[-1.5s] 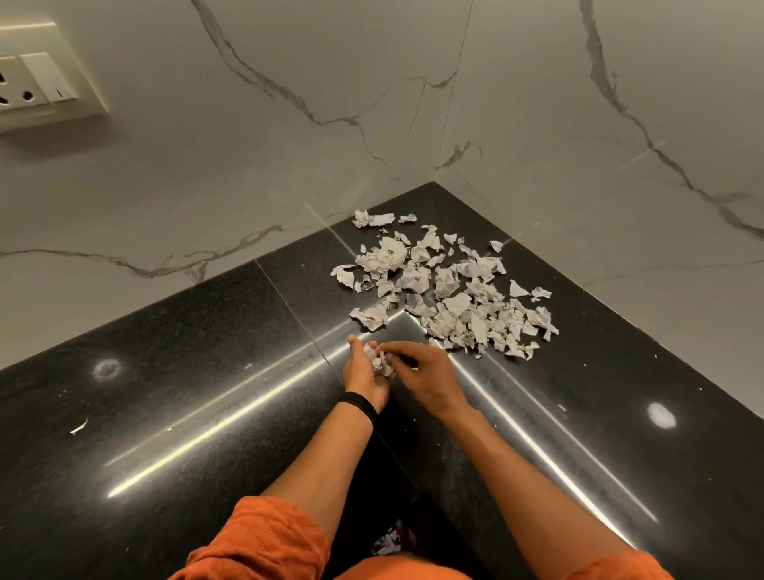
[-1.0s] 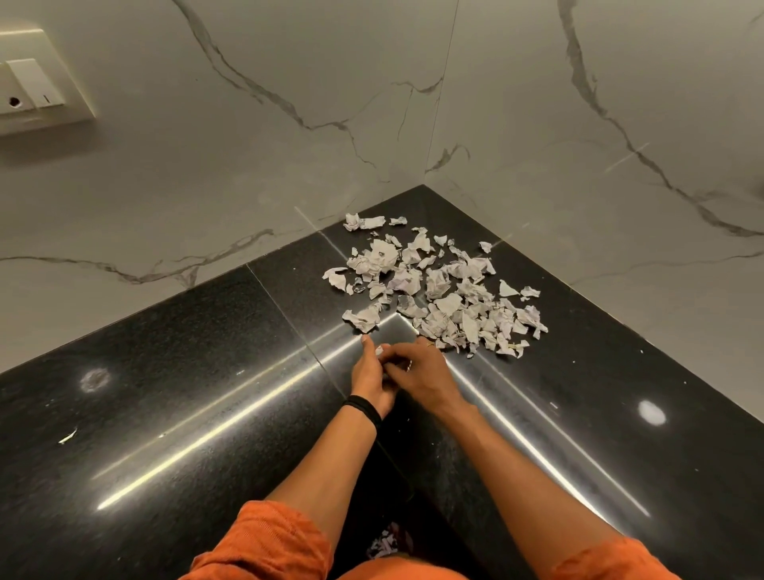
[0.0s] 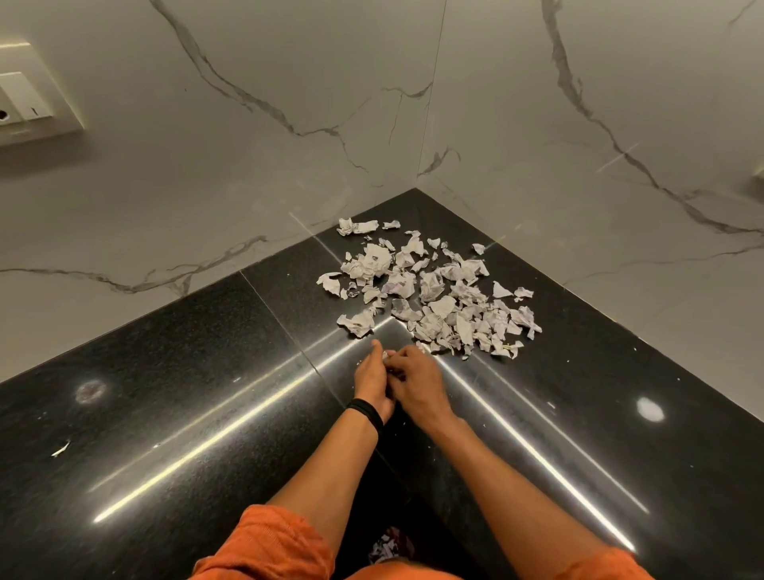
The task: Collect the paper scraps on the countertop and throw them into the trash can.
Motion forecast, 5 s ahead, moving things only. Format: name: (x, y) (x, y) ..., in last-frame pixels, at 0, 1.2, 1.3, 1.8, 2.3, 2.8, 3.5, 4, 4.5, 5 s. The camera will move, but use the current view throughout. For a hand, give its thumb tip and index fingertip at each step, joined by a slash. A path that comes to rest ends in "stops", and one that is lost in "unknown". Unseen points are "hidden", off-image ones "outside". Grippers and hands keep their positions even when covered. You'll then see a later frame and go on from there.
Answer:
handful of white paper scraps: (387, 362) (378, 368) (373, 361) (360, 371) (357, 352) (329, 349) (346, 356) (337, 352) (338, 352) (328, 353)
crumpled white paper scrap: (357, 323) (357, 323) (357, 323) (357, 323) (357, 323) (357, 323) (357, 323) (356, 325) (365, 337) hidden
left hand: (377, 341)/(399, 355) (361, 340)/(380, 348) (362, 338)/(381, 349) (334, 342)/(354, 352) (339, 334)/(364, 343) (301, 335)/(320, 334) (319, 334)/(342, 336) (309, 331)/(329, 334) (314, 329)/(333, 333) (310, 337)/(331, 347)
right hand: (385, 374)/(377, 368) (392, 348)/(388, 342) (376, 368)/(370, 360) (388, 364)/(382, 350) (357, 360)/(352, 356) (363, 320)/(353, 311) (349, 336)/(348, 331) (356, 326)/(351, 314) (370, 343)/(372, 340) (335, 366)/(332, 367)

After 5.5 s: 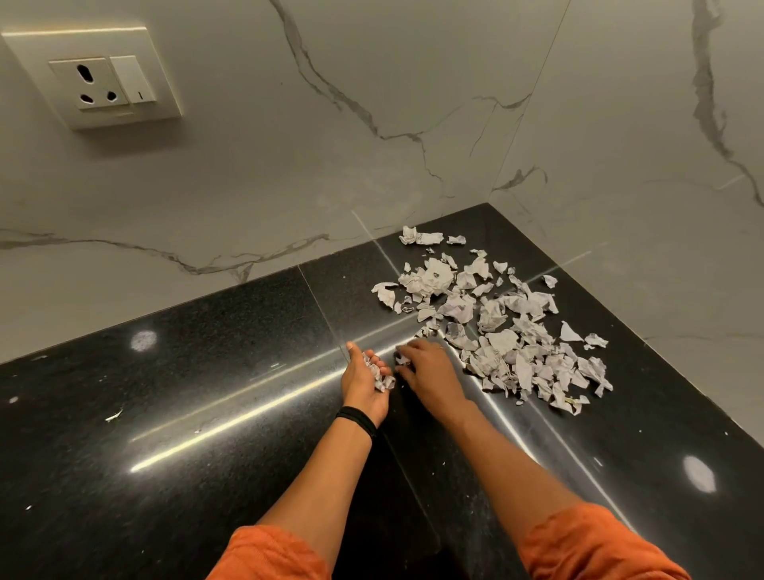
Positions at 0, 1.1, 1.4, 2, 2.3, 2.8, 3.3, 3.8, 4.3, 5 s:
handful of white paper scraps: (380, 375) (392, 361) (386, 364) (405, 353) (395, 356) (397, 356) (400, 348) (399, 355) (396, 361) (384, 349)
left hand: (354, 342)/(372, 354) (369, 331)/(390, 340) (362, 333)/(384, 342) (394, 331)/(424, 343) (372, 323)/(391, 336) (377, 325)/(398, 335) (388, 311)/(414, 323) (379, 315)/(392, 332) (377, 319)/(390, 336) (375, 323)/(399, 337)
right hand: (399, 364)/(397, 354) (420, 333)/(417, 318) (416, 346)/(414, 350) (406, 361)/(403, 353) (420, 329)/(418, 322) (428, 330)/(426, 328) (397, 345)/(398, 328) (423, 325)/(418, 309) (421, 341)/(422, 343) (389, 350)/(383, 345)

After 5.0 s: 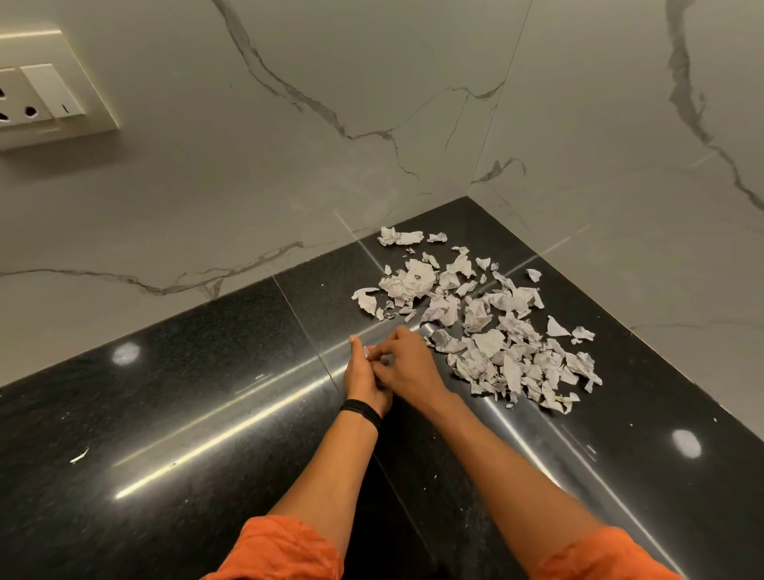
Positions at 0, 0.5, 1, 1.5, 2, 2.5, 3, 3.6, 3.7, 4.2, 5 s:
handful of white paper scraps: (367, 360) (358, 353) (374, 359) (362, 354) (371, 357) (357, 348) (357, 354) (357, 347) (355, 348) (372, 347) (370, 347)
left hand: (356, 334)/(383, 345) (329, 323)/(350, 332) (354, 318)/(379, 329) (335, 318)/(351, 333) (347, 320)/(371, 332) (327, 314)/(347, 327) (333, 318)/(353, 332) (333, 317)/(351, 332) (331, 316)/(348, 331) (354, 313)/(376, 326) (349, 313)/(366, 328)
right hand: (372, 362)/(365, 358) (395, 317)/(388, 313) (367, 341)/(364, 338) (380, 319)/(376, 309) (373, 332)/(374, 328) (367, 311)/(361, 303) (378, 333)/(377, 332) (377, 316)/(367, 308) (381, 319)/(369, 309) (376, 330)/(377, 326) (395, 317)/(394, 319)

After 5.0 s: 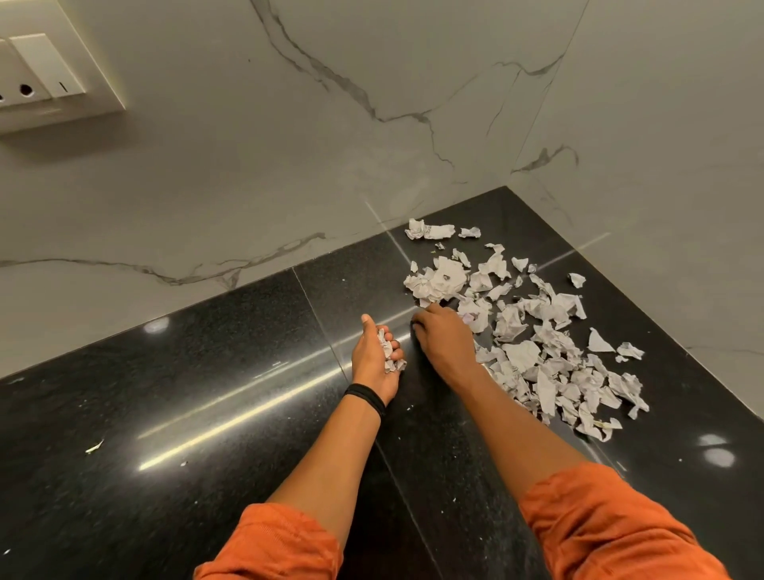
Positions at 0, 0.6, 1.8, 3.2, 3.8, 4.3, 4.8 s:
handful of white paper scraps: (390, 353) (397, 357) (405, 348) (412, 357) (434, 384) (428, 438) outside
left hand: (369, 315)/(388, 333) (378, 323)/(397, 344) (393, 317)/(410, 332) (401, 324)/(414, 345) (412, 356)/(435, 376) (415, 451)/(441, 467) outside
right hand: (419, 321)/(418, 322) (424, 345)/(432, 332) (413, 324)/(412, 322) (411, 354)/(415, 356) (439, 374)/(421, 372) (430, 473)/(427, 458) outside

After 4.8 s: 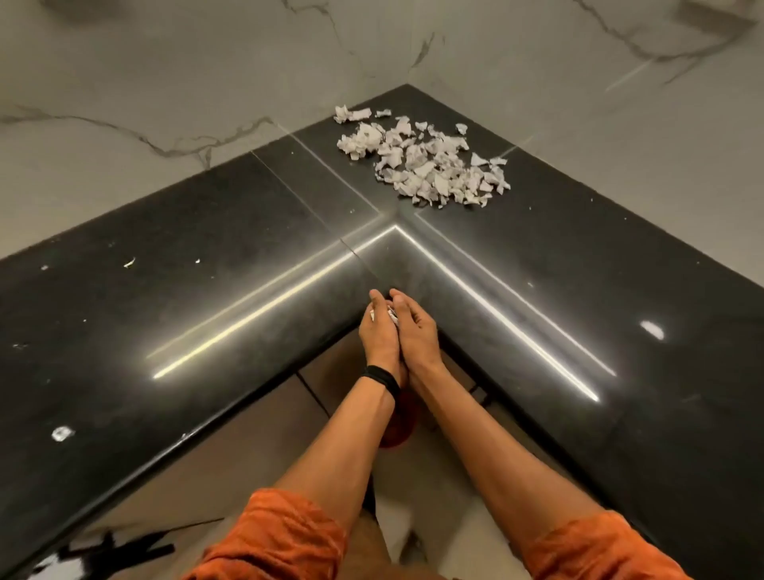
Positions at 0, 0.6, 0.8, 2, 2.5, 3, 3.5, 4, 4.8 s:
handful of white paper scraps: (387, 315) (384, 416) (383, 417) (388, 410) stops
small bunch of white paper scraps: hidden hidden hidden hidden hidden hidden hidden (401, 179) (373, 191)
left hand: (375, 294)/(401, 307) (374, 398)/(386, 393) (372, 407)/(382, 406) (359, 397)/(374, 396) (355, 363)/(379, 351) (380, 276)/(411, 273) (381, 189)/(401, 196) (367, 173)/(386, 176) (369, 175)/(383, 176)
right hand: (390, 302)/(386, 297) (392, 398)/(385, 396) (389, 408)/(387, 407) (402, 400)/(394, 403) (413, 370)/(399, 362) (426, 292)/(421, 280) (407, 213)/(409, 202) (403, 187)/(404, 176) (376, 192)/(379, 193)

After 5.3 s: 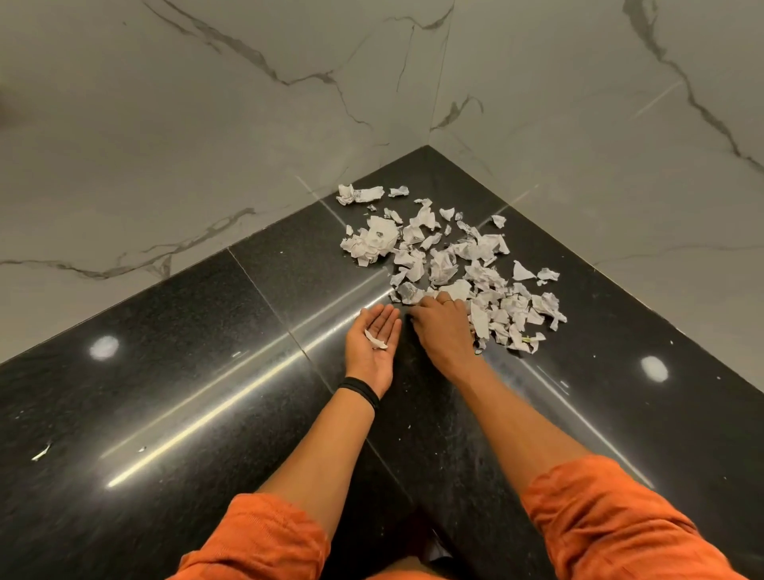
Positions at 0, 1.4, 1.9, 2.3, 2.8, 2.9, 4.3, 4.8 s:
small bunch of white paper scraps: (376, 341) (379, 331) (371, 324) (387, 326) (376, 316) (379, 318) (380, 309) (379, 309)
left hand: (371, 310)/(387, 308) (375, 301)/(390, 303) (361, 297)/(372, 299) (376, 300)/(391, 299) (366, 292)/(378, 293) (370, 292)/(382, 293) stops
right hand: (416, 313)/(412, 315) (383, 319)/(379, 315) (397, 305)/(391, 303) (388, 294)/(383, 302) (402, 279)/(402, 276) (406, 273)/(405, 270) (397, 273)/(391, 272) (408, 291)/(406, 293)

